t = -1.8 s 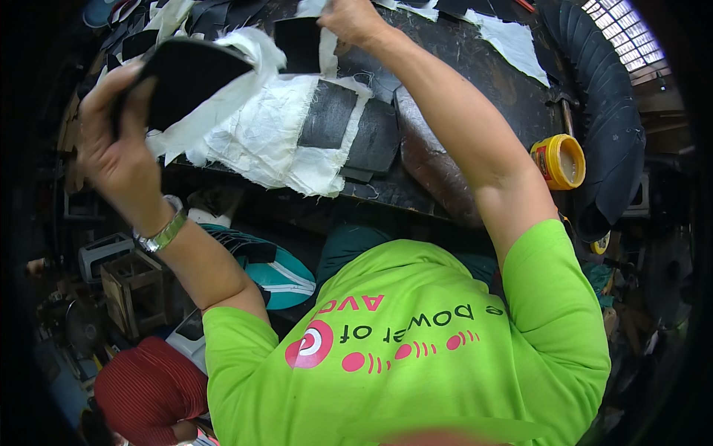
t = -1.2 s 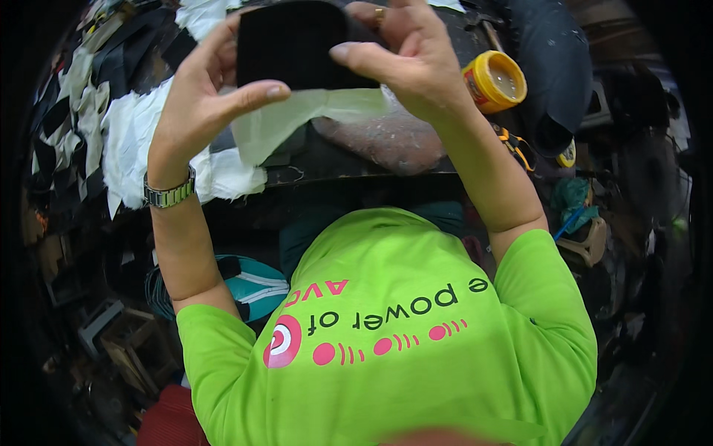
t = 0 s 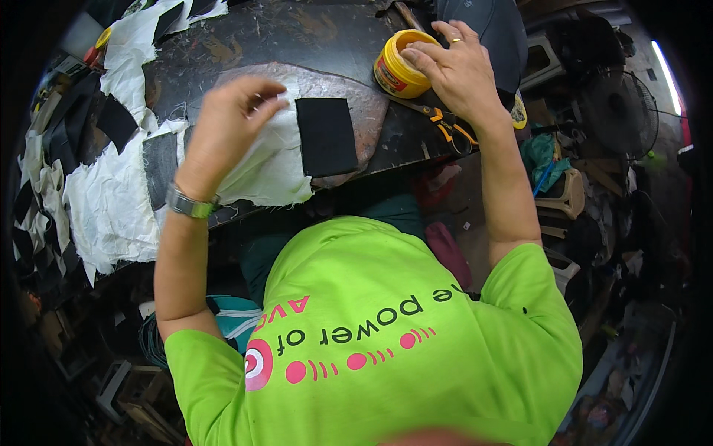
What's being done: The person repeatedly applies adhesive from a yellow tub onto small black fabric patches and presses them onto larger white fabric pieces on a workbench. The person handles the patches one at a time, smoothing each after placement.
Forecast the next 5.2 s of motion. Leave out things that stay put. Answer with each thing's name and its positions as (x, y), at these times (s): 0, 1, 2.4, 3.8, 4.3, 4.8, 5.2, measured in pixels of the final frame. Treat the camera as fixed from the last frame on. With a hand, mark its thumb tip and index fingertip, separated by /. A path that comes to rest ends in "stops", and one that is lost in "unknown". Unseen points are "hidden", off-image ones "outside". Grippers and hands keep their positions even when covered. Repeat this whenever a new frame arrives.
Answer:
white fabric piece with black patch: (284, 143) (288, 145) (268, 94) (268, 95) (319, 3) (307, 5) (307, 5)
left hand: (279, 106)/(274, 93) (291, 127)/(268, 83) (312, 154)/(301, 132) (292, 167)/(286, 150) (299, 175)/(296, 164) (280, 194)/(270, 187) (162, 194)/(146, 185)
right hand: (411, 56)/(422, 39) (302, 98)/(286, 76) (426, 78)/(436, 67) (313, 54)/(306, 8) outside (216, 113)/(173, 77) (166, 151)/(119, 122)

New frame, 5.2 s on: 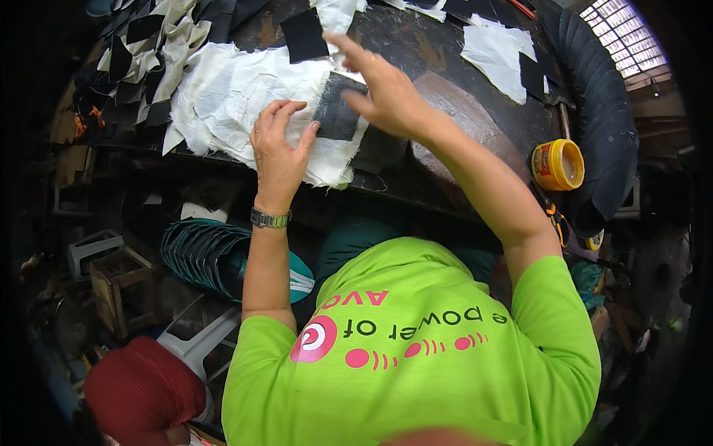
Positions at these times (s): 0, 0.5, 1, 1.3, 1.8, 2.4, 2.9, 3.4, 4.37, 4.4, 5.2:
white fabric piece with black patch: (325, 20) (330, 24) (332, 26) outside (473, 151) (459, 218) (442, 161) (439, 145) (445, 149) (444, 149) (437, 143)
left hand: (316, 125)/(307, 108) (315, 129)/(307, 115) (321, 133)/(306, 114) (321, 116)/(294, 89) (465, 169)/(469, 114) (449, 158)/(461, 151) (447, 109)/(449, 81) (446, 190)/(463, 143) (457, 144)/(471, 98) (456, 144)/(470, 97) (458, 149)/(464, 111)
right hand: (348, 94)/(331, 38) (303, 32)/(263, 29) (301, 33)/(264, 23) outside (497, 153)/(530, 86) (515, 202)/(545, 140) (490, 191)/(520, 141) (484, 174)/(520, 135) (482, 150)/(504, 107) (471, 151)/(488, 106) (583, 142)/(586, 140)

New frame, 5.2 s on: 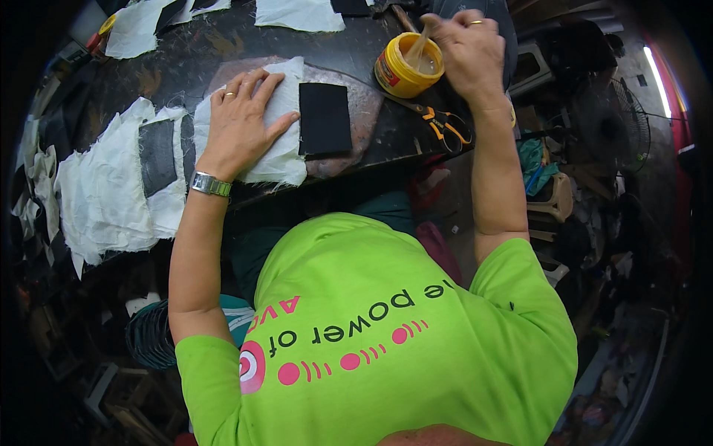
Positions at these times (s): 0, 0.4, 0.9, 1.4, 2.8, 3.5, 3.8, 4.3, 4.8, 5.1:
white fabric piece with black patch: (274, 120) (276, 123) (278, 126) (277, 124) (278, 96) (278, 91) (245, 62) (259, 21) (255, 29) (255, 29)
white fabric piece with black patch: (120, 173) (120, 173) (120, 173) (120, 173) (120, 173) (120, 173) (120, 173) (120, 173) (114, 187) (116, 167)
left hand: (292, 114)/(278, 75) (295, 118)/(274, 73) (297, 119)/(268, 71) (292, 121)/(263, 69) (271, 43)/(263, 44) (264, 37)/(259, 32) (231, 13)/outside (136, 154)/(118, 140) (155, 206)/(128, 195) (199, 206)/(169, 185)
right hand: (422, 24)/(431, 23) (408, 74)/(425, 71) (301, 84)/(291, 64) (314, 48)/(293, 57) (300, 168)/(283, 134) (334, 93)/(380, 25) (301, 56)/outside outside (178, 176)/(118, 172) (135, 136)/(97, 114)

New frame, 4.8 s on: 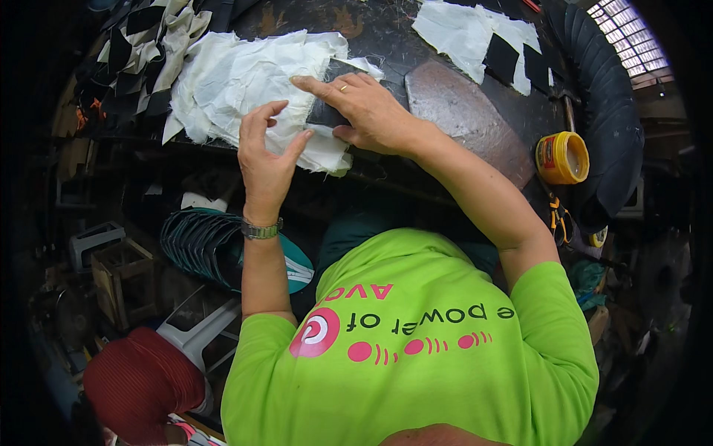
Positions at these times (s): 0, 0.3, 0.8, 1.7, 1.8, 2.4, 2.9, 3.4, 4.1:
white fabric piece with black patch: (273, 89) (289, 75) (404, 40) (445, 160) (450, 161) (452, 163) (441, 161) (442, 162) (449, 155)
left hand: (306, 133)/(287, 106) (348, 161)/(331, 125) (313, 114)/(279, 87) (462, 165)/(472, 121) (466, 155)/(474, 115) (450, 131)/(453, 110) (451, 134)/(451, 109) (451, 132)/(451, 106) (470, 110)/(472, 97)
right hand: (341, 123)/(294, 79) (329, 62)/(309, 16) (509, 5)/outside (556, 145)/(562, 151) (594, 136)/(593, 143) (513, 161)/(495, 142) (468, 139)/(468, 108) (473, 133)/(467, 108) (597, 129)/(543, 92)

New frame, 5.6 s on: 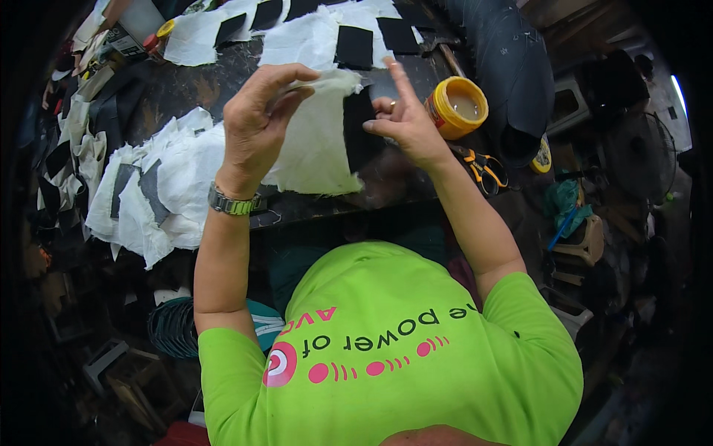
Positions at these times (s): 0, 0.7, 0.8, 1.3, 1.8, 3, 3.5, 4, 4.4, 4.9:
white fabric piece with black patch: (321, 132) (254, 66) (257, 71) stops
white fabric piece with black patch: (195, 173) (195, 173) (195, 173) (202, 185) (200, 180) (201, 163) (194, 158) (232, 73) (270, 132) (332, 169)
white fabric piece with black patch: hidden hidden hidden hidden hidden hidden hidden (185, 151) (160, 124) (250, 106)
left hand: (296, 94)/(305, 72) (175, 172)/(160, 158) (167, 201)/(156, 192) (189, 213)/(159, 193) (259, 228)/(240, 215) (255, 208)/(244, 194) (281, 192)/(255, 167) (260, 175)/(230, 147) (160, 168)/(195, 151) (241, 151)/(222, 121)
right hand: (365, 133)/(380, 67) (271, 72)/(256, 25) (263, 142)/(211, 97) (272, 168)/(220, 149) (279, 176)/(218, 177) (246, 159)/(202, 156) (246, 140)/(201, 128) outside (307, 80)/(294, 30) (370, 153)/(357, 98)

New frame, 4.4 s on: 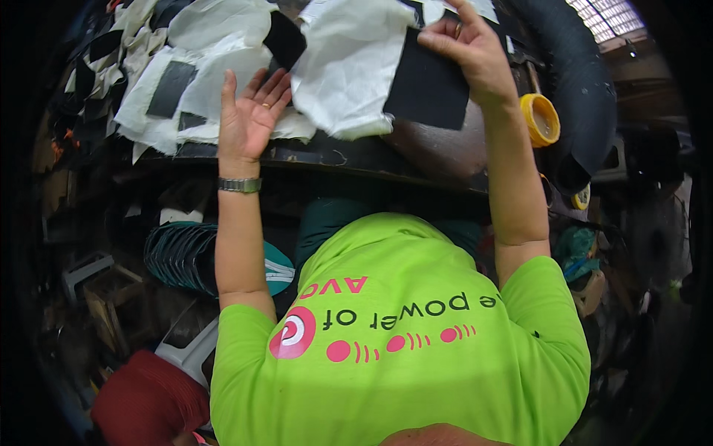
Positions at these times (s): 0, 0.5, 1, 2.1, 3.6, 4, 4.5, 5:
white fabric piece with black patch: (373, 72) (406, 133) (403, 129) (410, 135) (426, 102) (425, 102) (440, 102) outside
white fabric piece with black patch: (239, 31) (346, 45) (342, 31) (248, 21) stops
left hand: (225, 73)/(265, 71) (324, 83)/(312, 48) (280, 28)/(291, 15) (421, 136)/(426, 95) (432, 60)/(419, 51) (420, 68)/(415, 54) (445, 64)/(442, 49) outside
right hand: (424, 41)/outside (444, 132)/(451, 78) (442, 134)/(447, 76) (531, 139)/(542, 137) (510, 135)/(470, 116) (438, 170)/(433, 143) (481, 127)/(516, 76) outside

